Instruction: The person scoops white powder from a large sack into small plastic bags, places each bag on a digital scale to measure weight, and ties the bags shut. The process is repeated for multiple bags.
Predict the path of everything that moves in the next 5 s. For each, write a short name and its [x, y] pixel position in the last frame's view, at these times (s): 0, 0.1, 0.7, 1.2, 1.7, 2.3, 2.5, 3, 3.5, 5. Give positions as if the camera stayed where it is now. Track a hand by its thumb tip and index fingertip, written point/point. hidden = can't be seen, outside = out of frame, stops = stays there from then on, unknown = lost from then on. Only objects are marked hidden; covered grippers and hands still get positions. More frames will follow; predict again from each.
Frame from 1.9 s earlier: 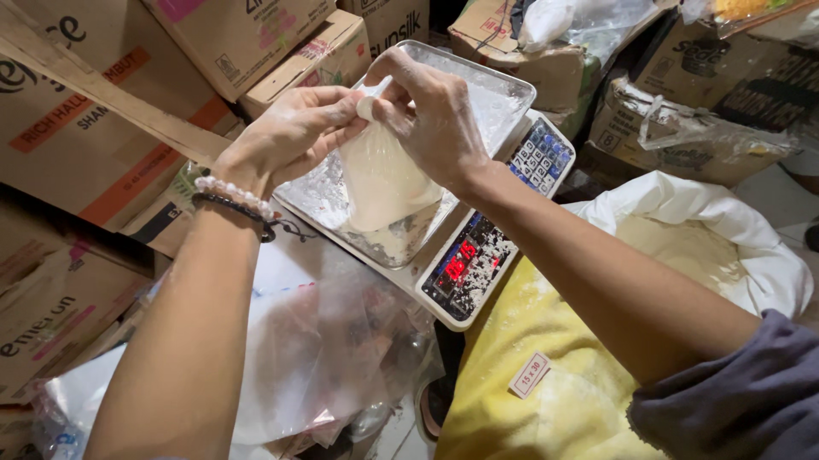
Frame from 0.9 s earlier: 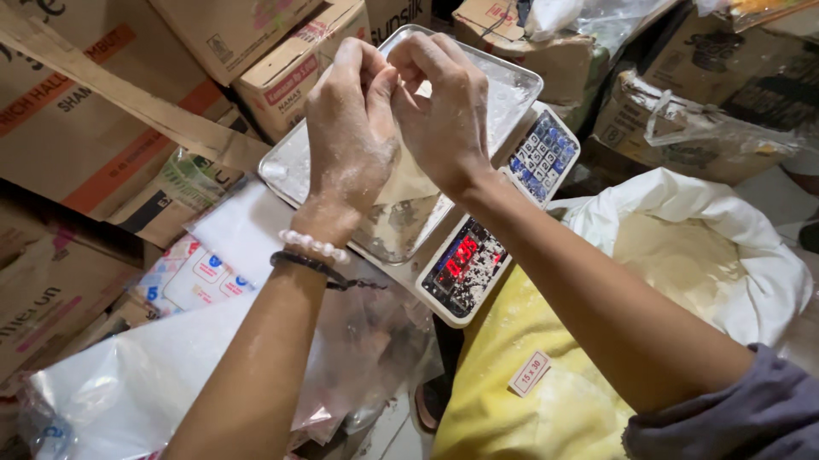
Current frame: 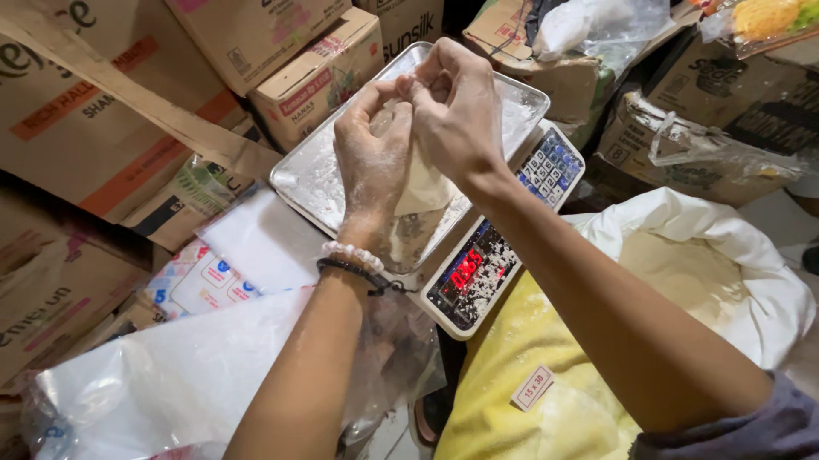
knotted plastic bag of white powder: [421, 179] [421, 181] [433, 188] [434, 183] [445, 158] [561, 202] [600, 226] [717, 308] [809, 366] outside
left hand: [407, 99]/[412, 85] [412, 100]/[413, 92] [420, 128]/[402, 95] [410, 107]/[413, 99] [423, 86]/[436, 77] [599, 75]/[600, 72] [681, 99]/[665, 102] outside outside outside
right hand: [409, 79]/[419, 91] [414, 82]/[421, 93] [402, 70]/[419, 86] [412, 78]/[421, 90] [485, 105]/[439, 122] [544, 167]/[505, 166] [571, 183]/[529, 179] [685, 261]/[634, 238] [793, 322]/[734, 280] outside

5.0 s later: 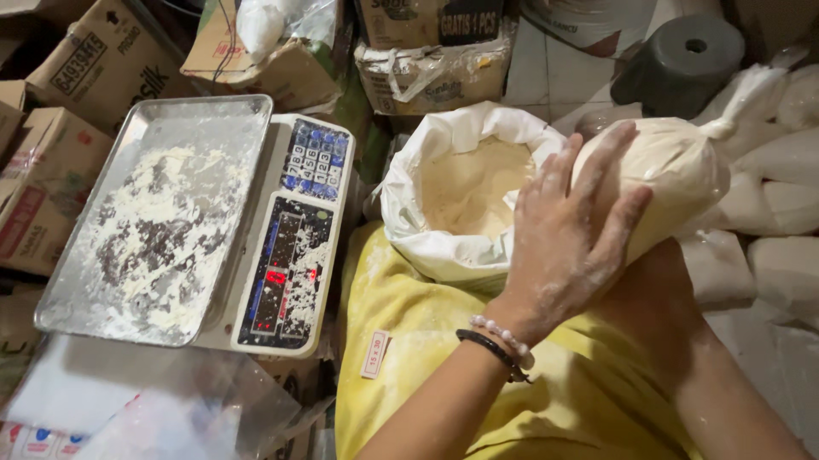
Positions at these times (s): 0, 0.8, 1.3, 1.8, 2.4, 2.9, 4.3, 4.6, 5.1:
clear plastic bag: hidden hidden hidden hidden hidden [239, 429] [346, 298] [383, 301] [419, 340]
left hand: [646, 197]/[623, 134] [746, 257]/[741, 208] [687, 246]/[686, 198] [541, 277]/[535, 222] [358, 327]/[363, 301] [225, 434]/[219, 392] [264, 413]/[292, 406] [307, 429]/[330, 425] [356, 348]/[368, 363]
right hand: [639, 193]/[598, 147] [810, 176]/[755, 137] [751, 159]/[687, 120] [611, 161]/[529, 148] [409, 224]/[347, 236] [265, 405]/[278, 399] [430, 127]/[404, 143] [466, 123]/[444, 138] [396, 205]/[386, 209]

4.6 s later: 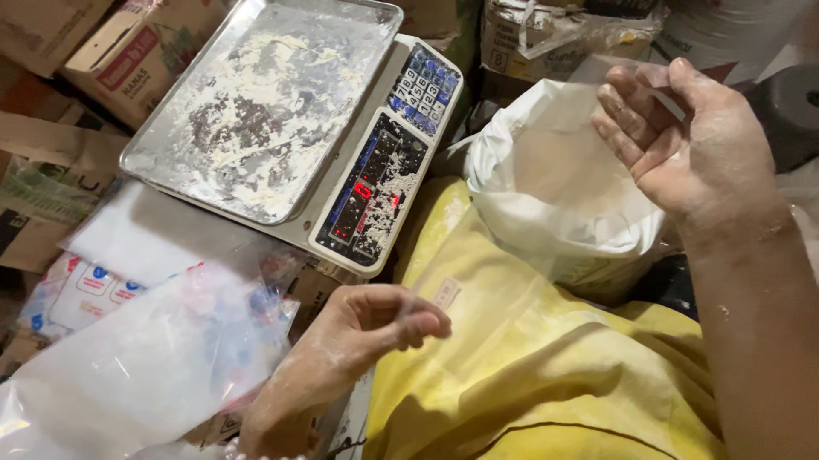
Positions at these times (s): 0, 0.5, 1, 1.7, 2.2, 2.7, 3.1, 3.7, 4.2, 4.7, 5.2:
clear plastic bag: [531, 224] [532, 280] [545, 296] [543, 298] [522, 265] [533, 224] [540, 221] [574, 196] [569, 193] [590, 185] [556, 170]
left hand: [430, 319]/[440, 327] [460, 269]/[465, 288] [502, 241]/[503, 251] [532, 257]/[535, 256] [524, 194]/[529, 229] [500, 178]/[507, 204] [489, 194]/[490, 202] [464, 170]/[496, 170] [493, 154]/[535, 139] [591, 182]/[593, 162] [547, 194]/[506, 123]
right hand: [684, 65]/[647, 76] [559, 135]/[536, 141] [520, 233]/[521, 241] [519, 231]/[513, 220] [523, 230]/[519, 221] [559, 241]/[566, 189] [603, 189]/[596, 190] [650, 203]/[619, 180] [666, 166]/[626, 160] [613, 206]/[643, 154] [568, 247]/[587, 144]

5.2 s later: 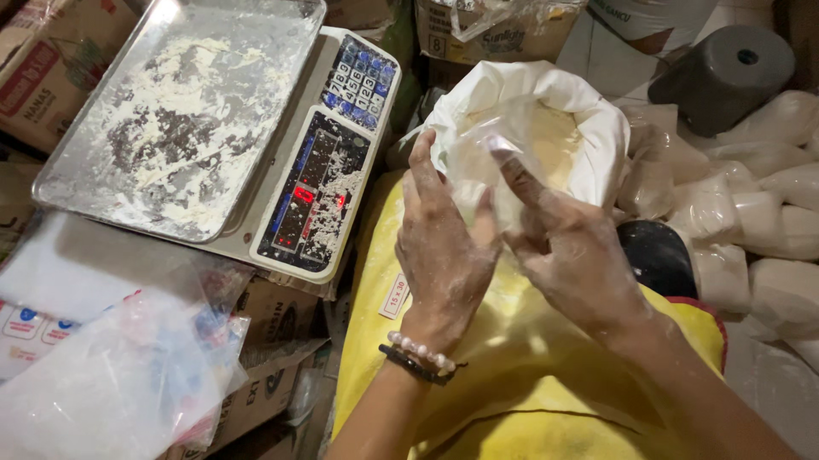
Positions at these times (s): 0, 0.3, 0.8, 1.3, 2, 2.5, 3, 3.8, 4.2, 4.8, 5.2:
clear plastic bag: [486, 166] [504, 188] [504, 187] [495, 158] [498, 149] [501, 137] [509, 143] [506, 152] [511, 155] [517, 143] [519, 136]
clear plastic scoop: hidden hidden hidden hidden hidden hidden [536, 107] [507, 154] [491, 154] [522, 103] [578, 79]
left hand: [481, 191]/[428, 125] [485, 228]/[515, 192] [456, 205]/[474, 164] [448, 186]/[456, 156] [450, 180]/[461, 169] [457, 166]/[470, 151] [468, 172]/[479, 158] [471, 182]/[481, 170] [471, 181]/[483, 167] [475, 165]/[483, 146] [476, 143]/[476, 139]
right hand: [511, 241]/[512, 137] [526, 240]/[534, 154] [518, 238]/[517, 140] [562, 131]/[566, 122] [492, 172]/[494, 153] [532, 107]/[529, 89] [517, 129]/[530, 97] [485, 169]/[508, 161] [486, 159]/[503, 167] [554, 91]/[558, 108] [632, 55]/[627, 71]

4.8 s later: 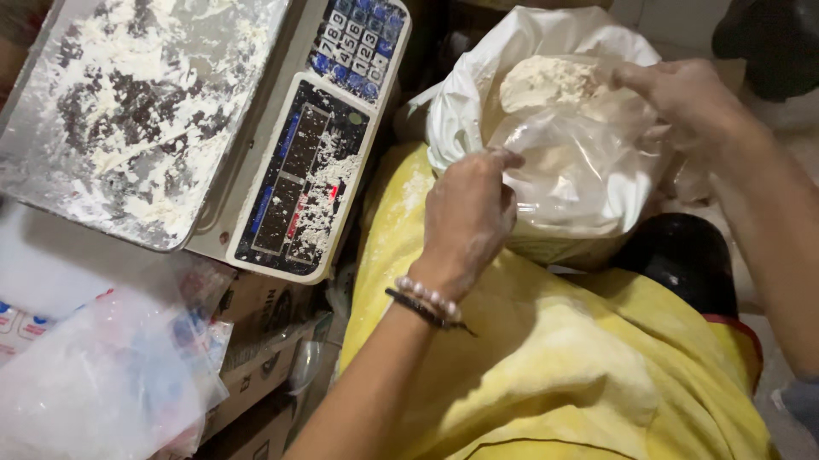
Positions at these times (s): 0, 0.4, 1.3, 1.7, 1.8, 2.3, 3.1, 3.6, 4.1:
clear plastic bag: [563, 166] [564, 144] [573, 149] [566, 143] [564, 144] [534, 120] [521, 126] stops
clear plastic scoop: [569, 87] [653, 62] [634, 74] [640, 61] [641, 57] [649, 39] [582, 87] [579, 132] [584, 132]
left hand: [503, 191]/[516, 165] [505, 149]/[506, 141] [580, 129]/[566, 101] [577, 117]/[559, 68] [570, 121]/[542, 74] [516, 141]/[487, 85] [504, 156]/[482, 102] stops
right hand: [618, 76]/[617, 97] [744, 38]/[727, 56] [620, 75]/[736, 19] unknown

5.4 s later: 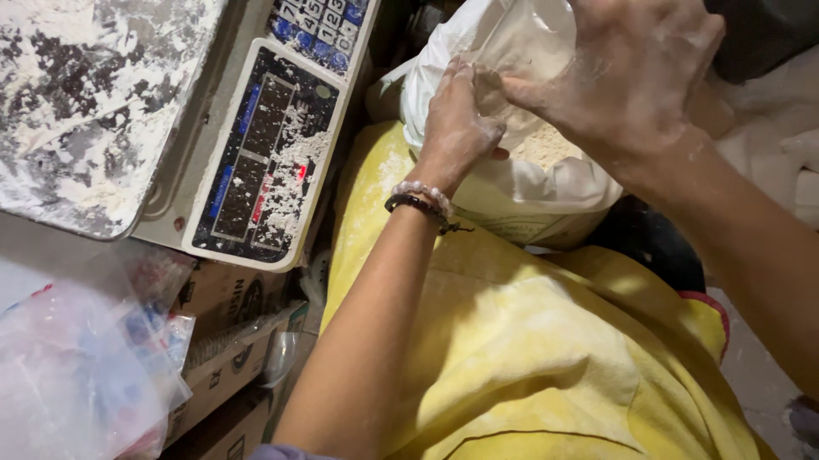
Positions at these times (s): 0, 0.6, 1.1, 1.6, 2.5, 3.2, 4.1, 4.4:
clear plastic scoop: [527, 54] [540, 57] [562, 71] [555, 131] [589, 57] [532, 64] [579, 73] hidden
left hand: [494, 129]/[473, 70] [483, 132]/[462, 78] [487, 136]/[466, 80] [482, 141]/[465, 83] [486, 134]/[472, 85] [490, 134]/[480, 80] stops
right hand: [517, 94]/outside [541, 95]/[533, 38] [547, 139]/[541, 78] [528, 164]/[553, 134] [615, 36]/[608, 26] [537, 59]/[610, 20] [576, 89]/[608, 48] [542, 96]/[546, 126]

